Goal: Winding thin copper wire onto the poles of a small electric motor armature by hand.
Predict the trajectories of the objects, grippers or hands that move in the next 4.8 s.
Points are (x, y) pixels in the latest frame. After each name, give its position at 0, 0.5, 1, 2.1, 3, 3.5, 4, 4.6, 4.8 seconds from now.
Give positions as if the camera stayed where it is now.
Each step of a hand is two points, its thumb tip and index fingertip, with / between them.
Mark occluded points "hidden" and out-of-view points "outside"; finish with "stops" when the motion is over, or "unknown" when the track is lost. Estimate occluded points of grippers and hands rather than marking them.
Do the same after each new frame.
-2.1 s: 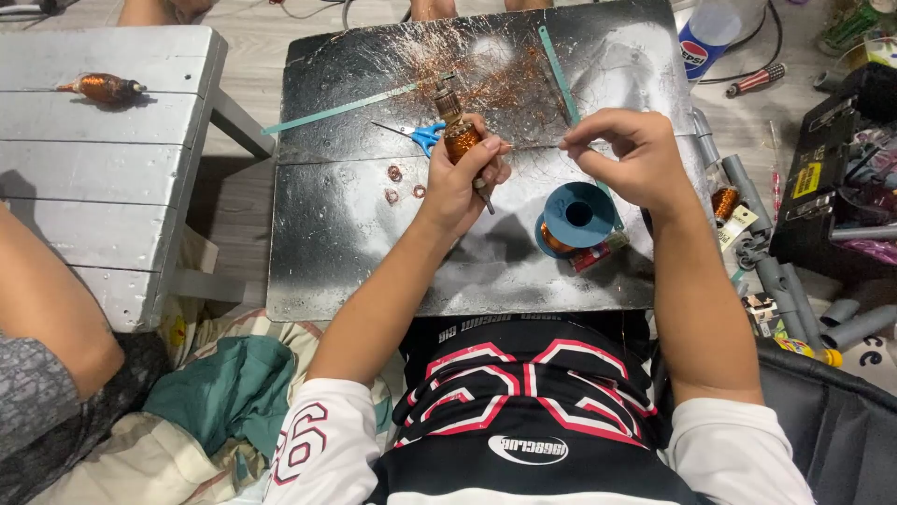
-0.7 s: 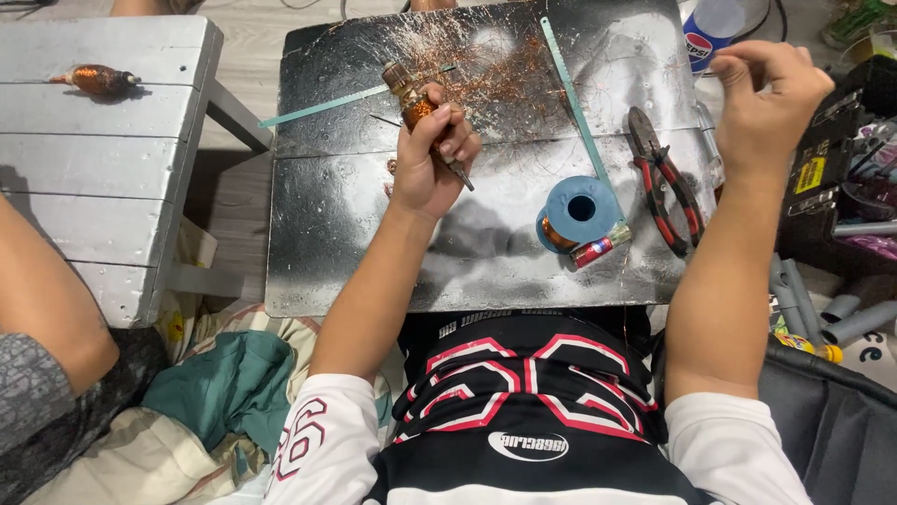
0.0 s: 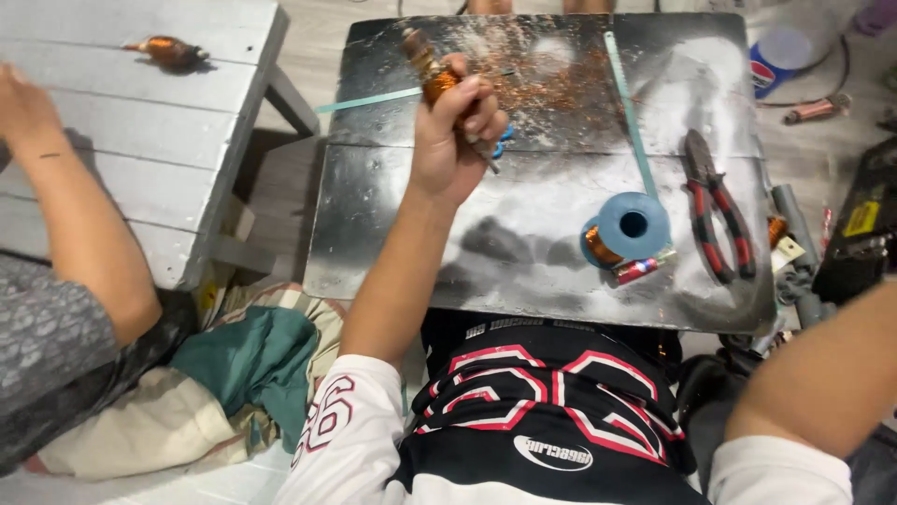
copper-wound motor armature: (442, 90) (417, 80) (522, 93) (527, 100) (520, 97) (515, 112) (505, 94) (517, 95) (523, 97)
thin copper wire strand: hidden hidden hidden (600, 101) (589, 114) (640, 133) (670, 118) (634, 99) (634, 99)
left hand: (474, 90)/(457, 69) (452, 79)/(433, 57) (564, 108)/(553, 88) (522, 84)/(551, 69) (516, 83)/(533, 69) (501, 97)/(545, 76) (474, 73)/(517, 69) (485, 70)/(534, 74) (501, 75)/(545, 77)

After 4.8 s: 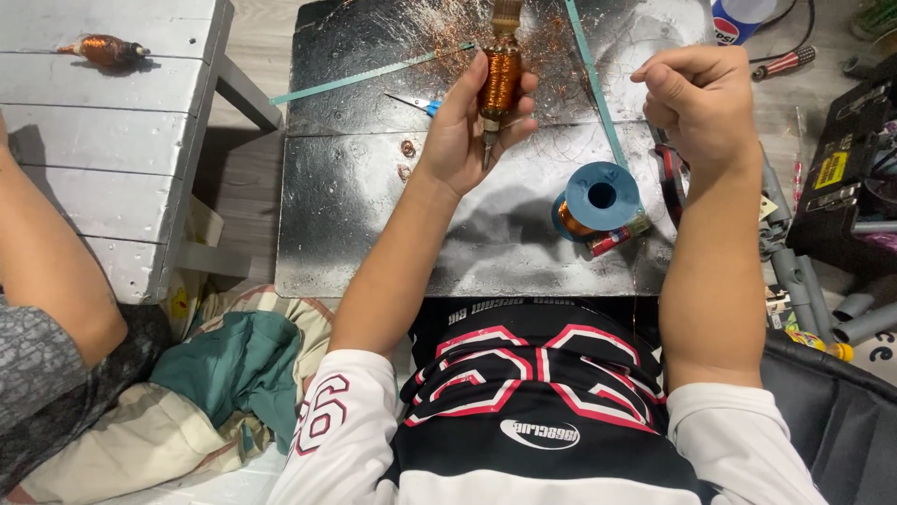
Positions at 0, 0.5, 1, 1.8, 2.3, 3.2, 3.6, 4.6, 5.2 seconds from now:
copper-wound motor armature: (499, 81) (505, 83) (503, 85) (517, 102) (529, 103) (538, 112) (535, 116) (540, 112) (527, 102)
thin copper wire strand: (612, 79) (592, 84) (583, 89) (564, 103) (563, 107) (562, 113) (559, 116) (562, 113) (553, 104)
left hand: (475, 59)/(521, 60) (472, 63)/(517, 57) (497, 77)/(527, 65) (509, 83)/(533, 92) (506, 84)/(541, 81) (523, 103)/(540, 88) (515, 91)/(540, 96) (513, 88)/(526, 106) (518, 87)/(533, 76)
right hand: (655, 76)/(645, 79) (634, 80)/(624, 83) (621, 88)/(610, 91) (592, 102)/(586, 102) (587, 106)/(579, 103) (574, 118)/(571, 115) (569, 120)/(568, 116) (565, 122)/(569, 112) (564, 104)/(560, 108)

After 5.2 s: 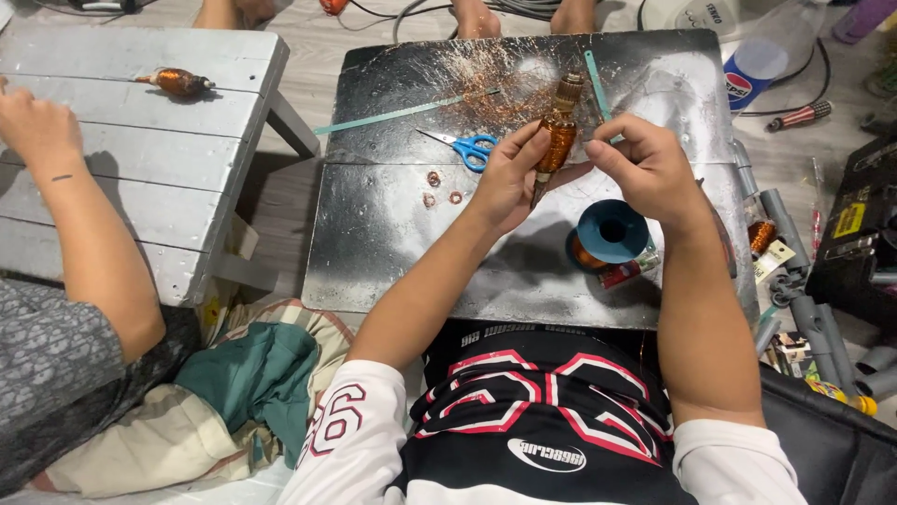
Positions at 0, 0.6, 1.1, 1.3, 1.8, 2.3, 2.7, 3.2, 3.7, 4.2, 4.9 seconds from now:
left hand: (548, 128)/(562, 119) (534, 116)/(561, 126) (546, 130)/(559, 128) (546, 127)/(562, 128) (532, 115)/(569, 144) (564, 140)/(567, 137) (566, 140)/(571, 129) (570, 155)/(572, 142) (564, 145)/(557, 148) (558, 132)/(580, 133) (547, 129)/(562, 128)
right hand: (590, 145)/(587, 148) (588, 144)/(586, 151) (588, 145)/(585, 152) (590, 142)/(589, 149) (583, 145)/(582, 155) (580, 147)/(580, 161) (582, 147)/(585, 164) (588, 156)/(590, 164) stops

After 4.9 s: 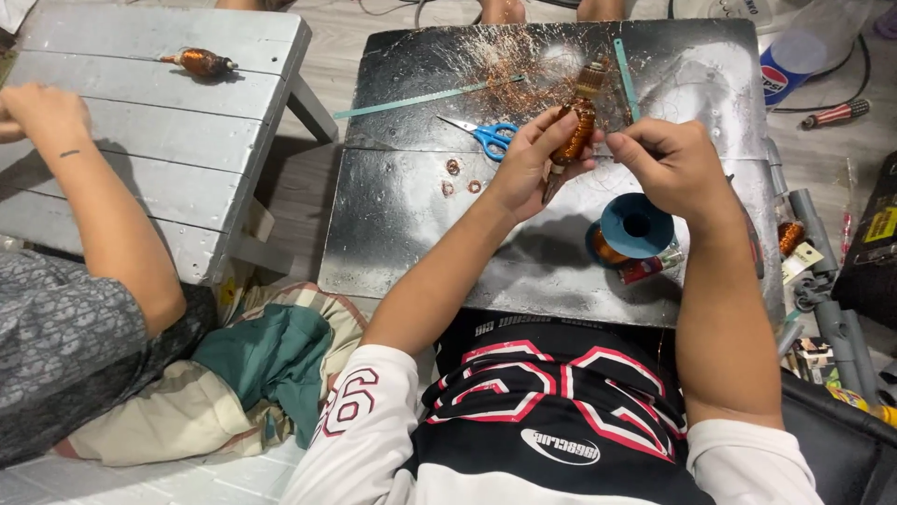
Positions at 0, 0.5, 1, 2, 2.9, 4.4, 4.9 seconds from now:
copper-wound motor armature: (573, 132) (583, 141) (581, 141) (585, 141) (591, 145) stops
left hand: (571, 119)/(585, 118) (565, 110)/(592, 118) (573, 118)/(590, 128) (585, 132)/(595, 127) (576, 127)/(595, 130) (584, 139)/(603, 136) (585, 135)/(602, 139)
right hand: (613, 144)/(616, 154) (606, 139)/(614, 167) (609, 134)/(615, 163) (612, 144)/(616, 153) (614, 149)/(618, 160) (617, 155)/(624, 176) (616, 154)/(621, 172)

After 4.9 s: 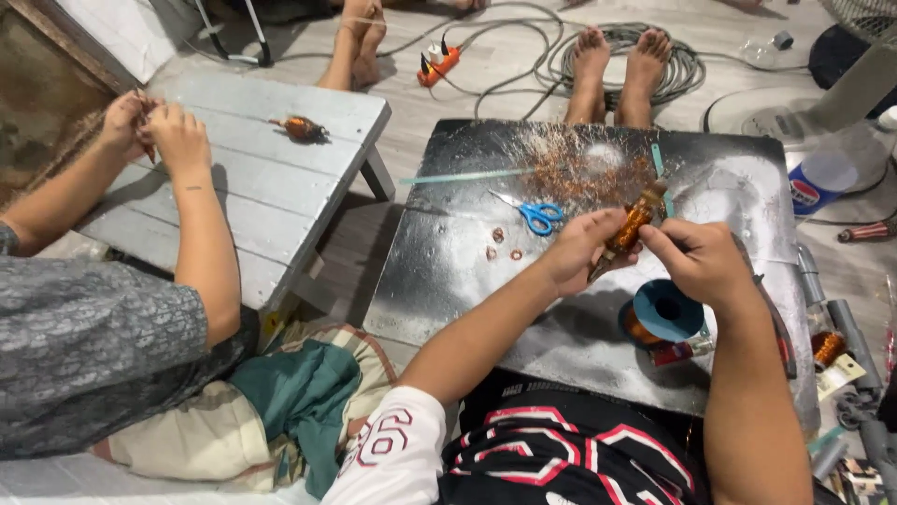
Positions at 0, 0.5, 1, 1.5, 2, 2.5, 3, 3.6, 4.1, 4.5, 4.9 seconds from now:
left hand: (621, 215)/(636, 221) (621, 222)/(634, 218) (608, 202)/(635, 220) (616, 218)/(631, 217) (613, 208)/(627, 218) (608, 207)/(628, 216) (621, 223)/(628, 217) (614, 214)/(628, 201) (618, 215)/(619, 216) (614, 214)/(633, 213) (599, 196)/(628, 215)
right hand: (649, 235)/(654, 252) (647, 240)/(660, 260) (647, 236)/(653, 248) (644, 238)/(655, 255) (642, 237)/(654, 260) (648, 234)/(658, 256) (649, 235)/(662, 257) (651, 235)/(663, 256) (639, 229)/(664, 258) (646, 235)/(661, 255) (642, 232)/(649, 222)

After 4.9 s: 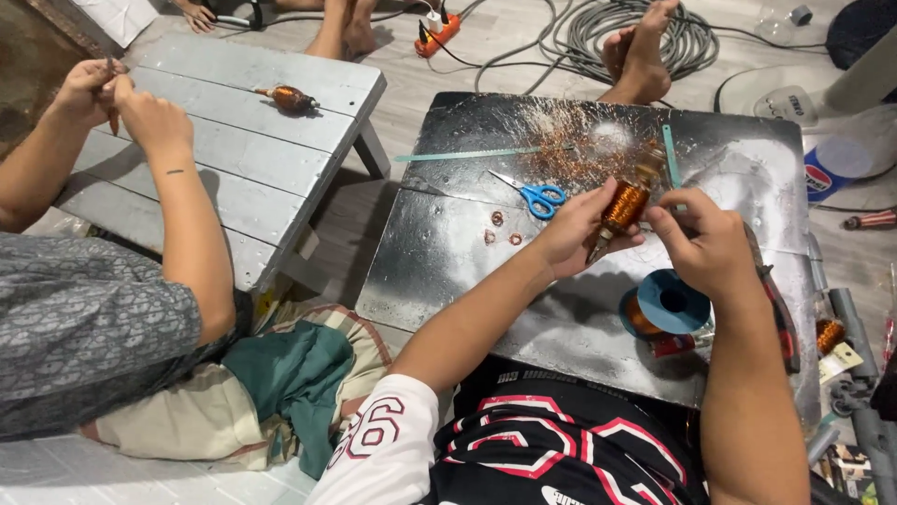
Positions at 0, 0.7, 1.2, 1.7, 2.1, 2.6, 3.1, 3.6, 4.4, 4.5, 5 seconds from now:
thin copper wire strand: (649, 212) (653, 211) (646, 215) (646, 211) (640, 220) (638, 220) (640, 228) (645, 222) (645, 218) (643, 219) (638, 222)
left hand: (610, 179)/(639, 199) (613, 191)/(628, 197) (621, 201)/(643, 196) (612, 184)/(639, 197) (624, 204)/(642, 204) (611, 187)/(639, 219) (635, 215)/(640, 225) (620, 200)/(634, 201) (626, 199)/(647, 192) (620, 195)/(633, 197) (629, 207)/(634, 208)
right hand: (653, 218)/(661, 207) (659, 214)/(663, 206) (651, 218)/(659, 205) (646, 213)/(653, 214) (645, 222)/(657, 237) (643, 224)/(654, 240) (634, 221)/(664, 253) (646, 224)/(656, 241) (649, 221)/(653, 230) (647, 221)/(651, 233) (646, 226)/(661, 242)

